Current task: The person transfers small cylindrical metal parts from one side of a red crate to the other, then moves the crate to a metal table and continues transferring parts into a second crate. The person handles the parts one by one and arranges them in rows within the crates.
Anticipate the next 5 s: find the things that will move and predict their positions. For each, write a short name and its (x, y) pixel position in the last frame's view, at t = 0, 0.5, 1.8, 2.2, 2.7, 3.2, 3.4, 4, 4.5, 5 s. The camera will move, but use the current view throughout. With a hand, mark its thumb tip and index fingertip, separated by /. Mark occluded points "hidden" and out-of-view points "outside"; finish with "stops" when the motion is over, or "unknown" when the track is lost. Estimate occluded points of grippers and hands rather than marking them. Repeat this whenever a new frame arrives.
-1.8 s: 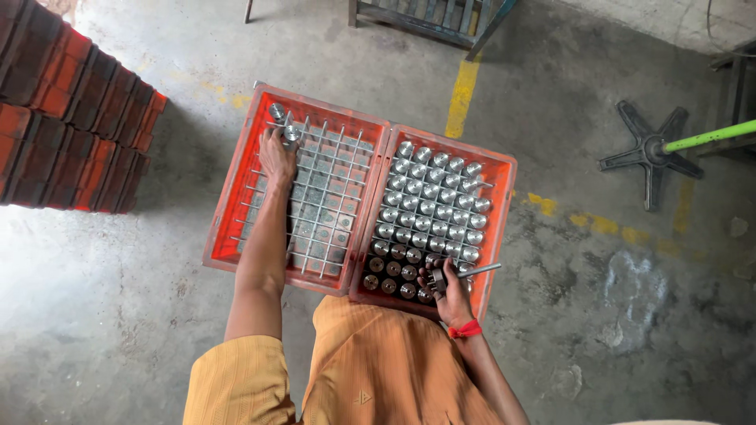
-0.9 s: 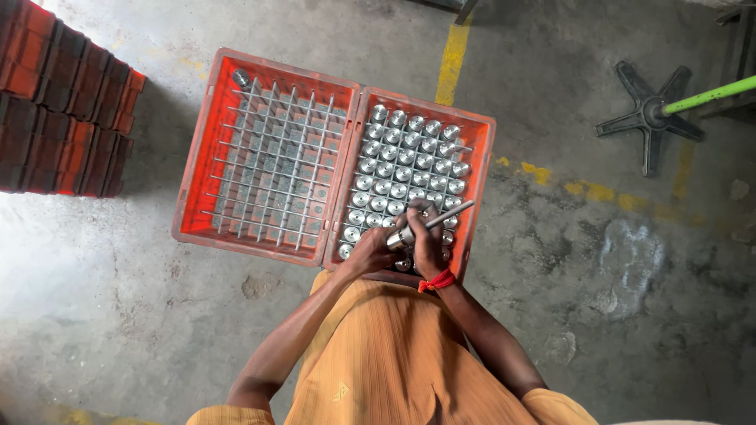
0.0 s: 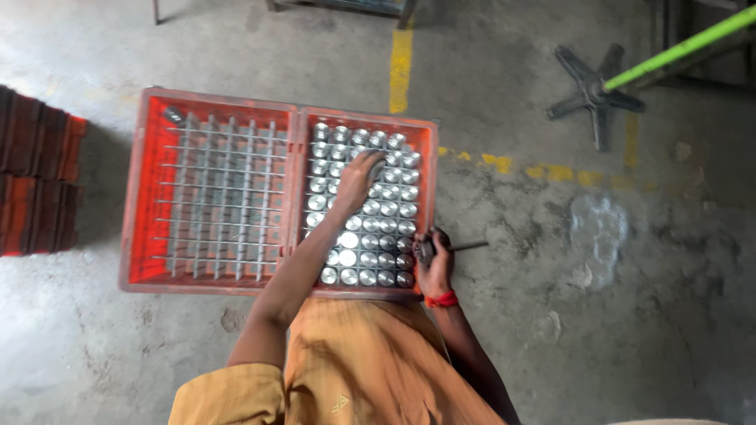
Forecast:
metal chuck tool with rod: (433, 249) (401, 258) (395, 233) (452, 247) (443, 267) (394, 305) (371, 307) (439, 279) (498, 254) (490, 227)
red crate of metal parts: (365, 203) (365, 203) (365, 203) (365, 203) (365, 203) (365, 203) (366, 201) (380, 210) (412, 245) (409, 265)
small metal cylinder: (376, 169) (411, 157) stops
small metal cylinder: (174, 116) (176, 113) (373, 250) (406, 145) (412, 142) stops
left hand: (379, 163)/(381, 149) (191, 118)/(160, 89) (384, 264)/(379, 248) (409, 156)/(410, 127) (390, 179)/(393, 164) (325, 269)/(323, 252) (321, 299)/(327, 277) (367, 311)/(375, 290) (344, 232)/(316, 227) (344, 269)/(333, 270)
right hand: (440, 231)/(432, 230) (403, 241)/(392, 247) (386, 217)/(384, 212) (454, 225)/(456, 221) (458, 249)/(443, 245) (383, 283)/(379, 295) (363, 281)/(353, 290) (389, 278)/(386, 279) (477, 260)/(477, 257) (480, 244)/(476, 235)

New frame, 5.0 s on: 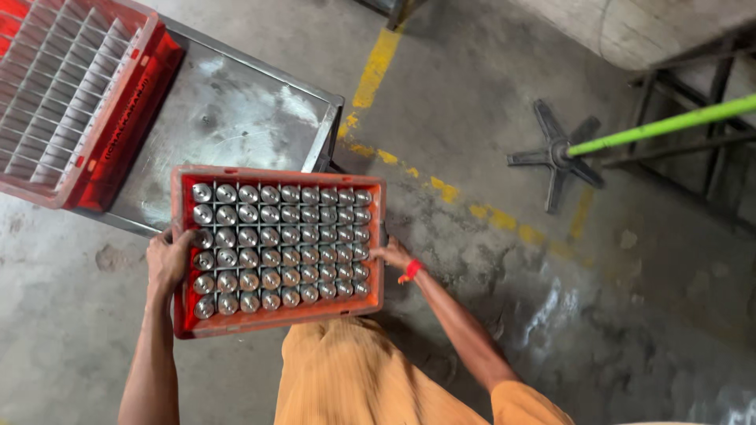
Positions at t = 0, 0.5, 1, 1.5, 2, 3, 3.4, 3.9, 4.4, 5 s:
metal chuck tool with rod: (385, 240) hidden hidden hidden (421, 231) (302, 200) (297, 192) (236, 166) (137, 129) (98, 118)
red crate of metal parts: (280, 249) (370, 292) (403, 260) (388, 221) (385, 212) (338, 217) stops
steel table: (165, 118) (165, 118) (165, 118) (165, 118) (165, 118) (127, 129) (119, 123) (50, 91) outside outside
left hand: (194, 227)/(188, 227) (306, 284)/(294, 273) (365, 237)/(355, 235) (368, 192)/(359, 193) (358, 206)/(348, 199) (215, 273)/(241, 254) (228, 267)/(240, 254) (165, 245)/(177, 228) (61, 218)/(82, 205) (29, 202)/(65, 197)
right hand: (365, 252)/(371, 245) (431, 293)/(430, 292) (438, 276)/(442, 281) (411, 234)/(420, 238) (413, 220)/(421, 231) (266, 173)/(270, 181) (263, 178)/(268, 191) (196, 155)/(205, 163) (83, 120)/(101, 135) (46, 105)/(69, 122)

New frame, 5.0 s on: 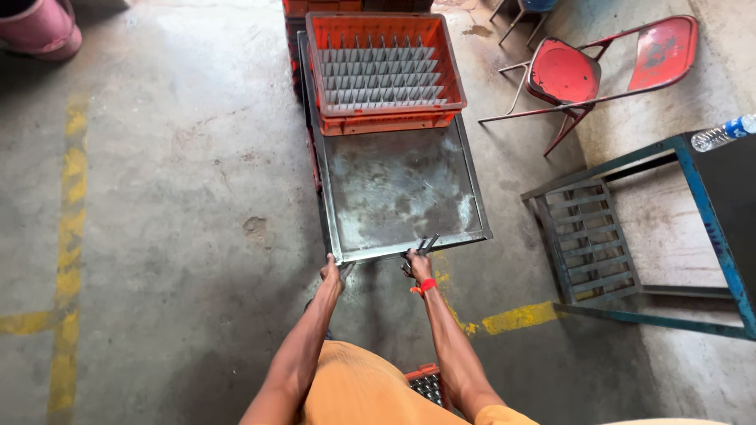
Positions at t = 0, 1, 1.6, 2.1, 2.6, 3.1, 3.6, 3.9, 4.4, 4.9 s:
metal chuck tool with rod: (415, 260) (385, 134) (427, 248) (415, 271) (411, 293) (413, 332) (412, 354) (420, 352) (418, 350) (411, 340)
red crate with grid dividers: (384, 68) (386, 84) (417, 191) (412, 212) (410, 226) (418, 256) (417, 268) (423, 261) (422, 256) (415, 241)
steel table: (392, 139) (386, 133) (386, 133) (386, 133) (386, 133) (387, 163) (384, 166) (390, 161) (388, 157) (386, 150)
left hand: (327, 238)/(337, 247) (237, 318)/(233, 324) (352, 142)/(354, 123) (350, 168)/(361, 153) (338, 165)/(343, 151) (318, 126)/(326, 148) (314, 145)/(321, 163) (319, 145)/(329, 161) (320, 146)/(327, 166) (322, 145)/(321, 168)
right hand: (405, 231)/(400, 243) (384, 97)/(381, 117) (421, 228)/(420, 244) (413, 255)/(415, 267) (415, 279)/(421, 295) (408, 314)/(418, 328) (405, 333)/(412, 348) (413, 329)/(421, 342) (414, 326)/(422, 340) (407, 315)/(416, 327)

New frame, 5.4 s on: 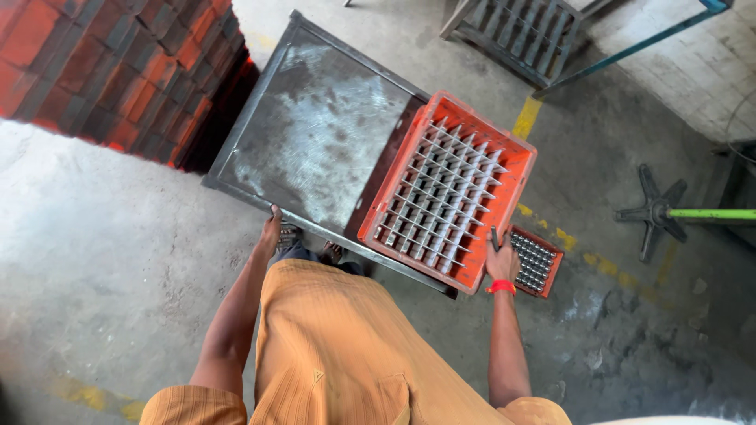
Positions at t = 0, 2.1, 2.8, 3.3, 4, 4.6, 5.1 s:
metal chuck tool with rod: (495, 241) (263, 156) (320, 309) (269, 309) (268, 255) (470, 274) (490, 220)
red crate with grid dividers: (450, 192) (438, 185) (438, 185) (438, 185) (438, 185) (439, 178) (429, 176)
red crate of metal parts: hidden (31, 37) (216, 199) (273, 168) (318, 137) (317, 116) (309, 119)
steel table: (357, 156) (323, 220) stops
right hand: (487, 231)/(499, 233) (228, 162)/(236, 158) (296, 308)/(303, 301) (262, 286)/(261, 286) (274, 228)/(273, 235) (465, 252)/(463, 259) (466, 215)/(482, 196)

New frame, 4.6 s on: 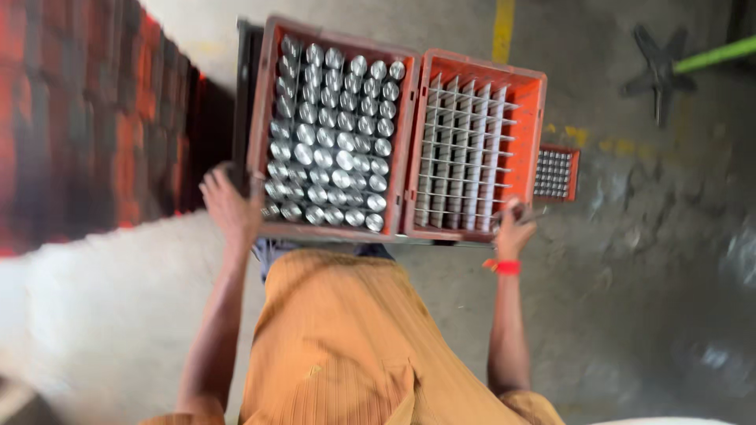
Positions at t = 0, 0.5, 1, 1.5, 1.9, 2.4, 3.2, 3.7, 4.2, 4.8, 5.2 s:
metal chuck tool with rod: (517, 217) (518, 156) (515, 151) (519, 163) (450, 211) (451, 241) (481, 171) (500, 127) (471, 195) (440, 211) (472, 194)
red crate with grid dividers: (475, 148) (458, 145) (461, 145) (469, 148) (469, 148) (469, 148) (453, 149) (447, 146) (455, 145) stops
red crate of metal parts: (333, 132) (322, 137) (321, 130) (326, 152) stops
small metal cylinder: (374, 222) (374, 222) (374, 222) (374, 222) (369, 217) (399, 209) (409, 253) (411, 249) (433, 217) (446, 229) (401, 216)
left hand: (259, 172)/(229, 163) (228, 169)/(214, 170) (232, 167)/(213, 170) (323, 199)/(333, 180) (341, 203)/(358, 196) (371, 223)/(371, 197) (384, 243)/(373, 241) (388, 240)/(377, 234) (414, 220)/(407, 209) (435, 242)/(419, 223) (374, 230)/(382, 217)
right hand: (506, 198)/(505, 204) (493, 160)/(501, 134) (492, 154)/(507, 125) (538, 144)/(514, 151) (463, 188)/(443, 197) (455, 219)/(445, 222) (494, 128)/(517, 111) (487, 127)/(517, 92) (471, 171)/(468, 164) (435, 189)/(433, 182) (474, 175)/(472, 170)

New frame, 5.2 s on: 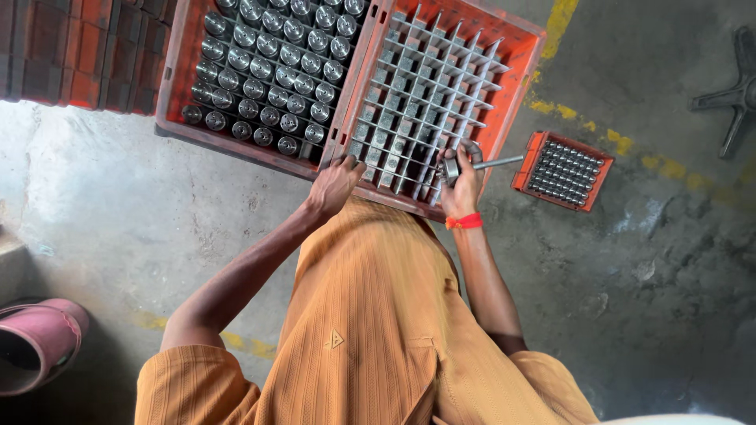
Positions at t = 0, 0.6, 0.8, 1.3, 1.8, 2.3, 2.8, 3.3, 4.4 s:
metal chuck tool with rod: (456, 169) (423, 186) (428, 198) (410, 176) (450, 174) (460, 187) (430, 198) (426, 186) (454, 187)
small metal cylinder: (314, 133) (314, 135) (294, 122) (389, 186) (374, 176) stops
small metal cylinder: (320, 112) (320, 112) (320, 112) (320, 112) (320, 112) (313, 130) (309, 108) (407, 194) (397, 187)
small metal cylinder: (325, 92) (325, 92) (325, 92) (325, 92) (325, 92) (325, 92) (325, 92) (325, 92) (319, 110)
left hand: (344, 180)/(356, 169) (323, 143)/(316, 118) (322, 136)/(314, 117) (391, 198)/(387, 182) (368, 184)/(368, 168) (320, 129)/(316, 115) (332, 125)/(324, 107) (409, 205)/(405, 191) (331, 122)/(331, 101)
right hand: (463, 147)/(463, 142) (430, 166)/(417, 173) (431, 175)/(423, 176) (412, 152)/(415, 148) (450, 155)/(453, 149) (475, 167)/(458, 168) (436, 175)/(429, 174) (427, 160)/(429, 154) (471, 168)/(455, 172)

